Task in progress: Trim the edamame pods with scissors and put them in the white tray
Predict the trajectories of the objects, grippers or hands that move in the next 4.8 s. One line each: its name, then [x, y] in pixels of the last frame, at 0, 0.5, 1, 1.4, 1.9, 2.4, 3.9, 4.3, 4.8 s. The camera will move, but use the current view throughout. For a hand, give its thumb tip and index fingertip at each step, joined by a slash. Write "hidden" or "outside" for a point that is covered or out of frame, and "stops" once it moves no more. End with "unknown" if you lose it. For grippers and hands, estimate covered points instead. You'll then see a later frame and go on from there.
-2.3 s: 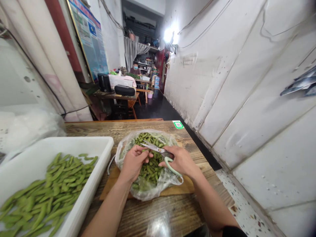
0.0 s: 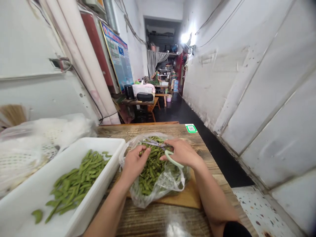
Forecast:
scissors with pale green handles: [163, 147] [159, 156] [159, 156] [156, 158] [156, 162] [163, 163] [162, 154] [160, 155] [164, 161]
green edamame pod: [143, 151] [142, 158] [134, 159] [135, 157] [131, 161] [142, 168] [140, 154] [140, 156] [143, 159]
left hand: [150, 148]/[149, 152] [152, 157]/[146, 164] [144, 159]/[141, 160] [138, 157]/[137, 155] [139, 160]/[137, 157] [147, 164]/[147, 164] [147, 154]/[145, 153] [147, 157]/[144, 154] [149, 159]/[146, 155]
right hand: [161, 158]/[163, 144] [155, 169]/[161, 158] [155, 168]/[162, 158] [151, 173]/[157, 157] [151, 178]/[157, 164] [159, 174]/[168, 167] [159, 166]/[163, 153] [157, 168]/[163, 153] [158, 171]/[169, 165]

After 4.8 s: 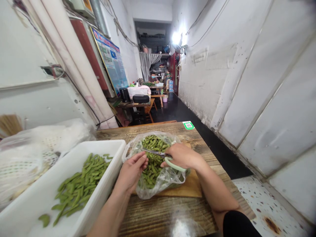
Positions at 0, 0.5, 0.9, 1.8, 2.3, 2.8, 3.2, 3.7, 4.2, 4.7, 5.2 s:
scissors with pale green handles: [164, 156] [161, 154] [161, 155] [171, 146] [172, 146] [170, 147] [167, 149] [165, 151] [168, 153] [164, 150] [163, 151]
left hand: [150, 156]/[147, 152] [146, 153]/[144, 152] [150, 156]/[149, 156] [148, 155]/[148, 154] [157, 154]/[158, 153] [156, 149]/[155, 149] [153, 148]/[152, 149] [155, 151]/[155, 156] [154, 152]/[154, 156] [147, 150]/[145, 149] [145, 150]/[144, 148]
right hand: [159, 165]/[169, 160] [160, 166]/[164, 153] [159, 166]/[165, 154] [166, 151]/[174, 148] [167, 150]/[174, 146] [166, 154]/[173, 147] [164, 157]/[170, 150] [163, 159]/[169, 153] [164, 159]/[171, 154] [161, 161]/[166, 151] [161, 160]/[166, 150]

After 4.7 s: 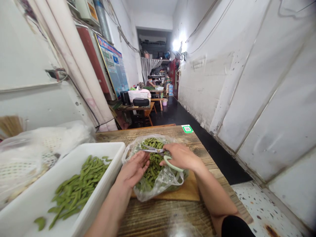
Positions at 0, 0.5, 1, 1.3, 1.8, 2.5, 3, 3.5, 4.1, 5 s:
scissors with pale green handles: [162, 153] [162, 153] [161, 153] [161, 153] [164, 156] [168, 148] [162, 150] [161, 152] [160, 153] [161, 155]
green edamame pod: hidden hidden hidden hidden hidden hidden [141, 150] [140, 153] [140, 154] [143, 156]
left hand: [145, 152]/[144, 152] [144, 152]/[143, 151] [144, 154]/[143, 152] [144, 154]/[143, 151] [145, 156]/[144, 155] [156, 154]/[156, 150] [151, 147]/[147, 147] [149, 149]/[146, 151] [150, 151]/[147, 153] [153, 154]/[149, 156]
right hand: [160, 163]/[165, 153] [159, 163]/[164, 153] [158, 164]/[163, 153] [158, 164]/[164, 155] [161, 165]/[168, 159] [163, 154]/[171, 151] [159, 157]/[164, 148] [155, 160]/[163, 153] [154, 163]/[161, 155] [155, 164]/[165, 158]

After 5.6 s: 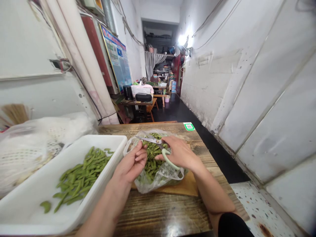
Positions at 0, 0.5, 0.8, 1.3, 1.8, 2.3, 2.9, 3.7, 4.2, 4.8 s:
scissors with pale green handles: [161, 144] [161, 144] [159, 147] [158, 149] [163, 149] [166, 147] [165, 142] [160, 152] [163, 148] [159, 153]
left hand: [141, 143]/[140, 144] [139, 143]/[137, 143] [141, 144]/[137, 143] [141, 146]/[137, 145] [139, 148]/[137, 149] [142, 156]/[142, 157] [152, 151]/[150, 152] [150, 150]/[148, 151] [149, 151]/[147, 150] [148, 153]/[149, 151]
right hand: [158, 155]/[160, 142] [157, 153]/[160, 142] [157, 156]/[159, 144] [153, 161]/[157, 149] [158, 158]/[164, 153] [162, 152]/[169, 149] [162, 151]/[166, 142] [156, 163]/[163, 155] [158, 159]/[163, 148] [156, 165]/[161, 155]

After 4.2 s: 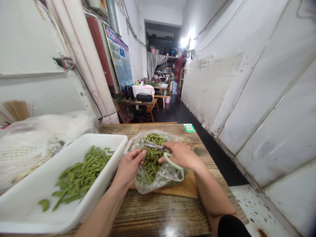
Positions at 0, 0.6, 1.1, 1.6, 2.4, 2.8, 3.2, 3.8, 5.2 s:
scissors with pale green handles: [163, 149] [159, 153] [162, 155] [168, 144] [167, 148] [165, 150] [172, 145] [168, 145] [162, 152]
green edamame pod: hidden hidden hidden hidden hidden hidden hidden [147, 149] [141, 154]
left hand: [150, 151]/[147, 151] [148, 154]/[149, 152] [150, 155]/[150, 155] [139, 153]/[138, 150] [153, 150]/[151, 150] [153, 157]/[154, 154] [160, 153]/[163, 153] [151, 150]/[150, 147] [148, 154]/[148, 153]
right hand: [158, 160]/[163, 149] [156, 166]/[161, 156] [157, 166]/[164, 159] [164, 152]/[170, 148] [162, 158]/[167, 147] [163, 161]/[166, 149] [168, 152]/[172, 145] [163, 155]/[169, 147] [158, 167]/[161, 152]

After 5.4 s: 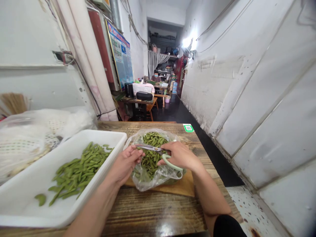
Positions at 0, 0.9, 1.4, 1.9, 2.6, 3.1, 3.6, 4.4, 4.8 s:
scissors with pale green handles: [160, 151] [159, 151] [164, 153] [172, 142] [170, 142] [163, 147] [162, 150] [160, 150] [159, 152]
green edamame pod: [138, 149] [141, 152] [145, 153] hidden hidden hidden hidden hidden hidden
green edamame pod: hidden hidden hidden hidden [151, 149] [144, 148] [144, 149] [142, 150] [143, 151]
left hand: [145, 150]/[144, 148] [147, 152]/[148, 151] [147, 153]/[148, 152] [155, 151]/[157, 149] [154, 148]/[155, 147] [149, 147]/[149, 145] [149, 148]/[148, 146] [148, 148]/[147, 147] [148, 151]/[148, 152]
right hand: [157, 164]/[161, 153] [155, 164]/[159, 150] [160, 162]/[167, 157] [167, 148]/[174, 146] [165, 149]/[171, 145] [158, 158]/[161, 146] [158, 161]/[163, 152] [156, 163]/[159, 147] [155, 164]/[161, 156]

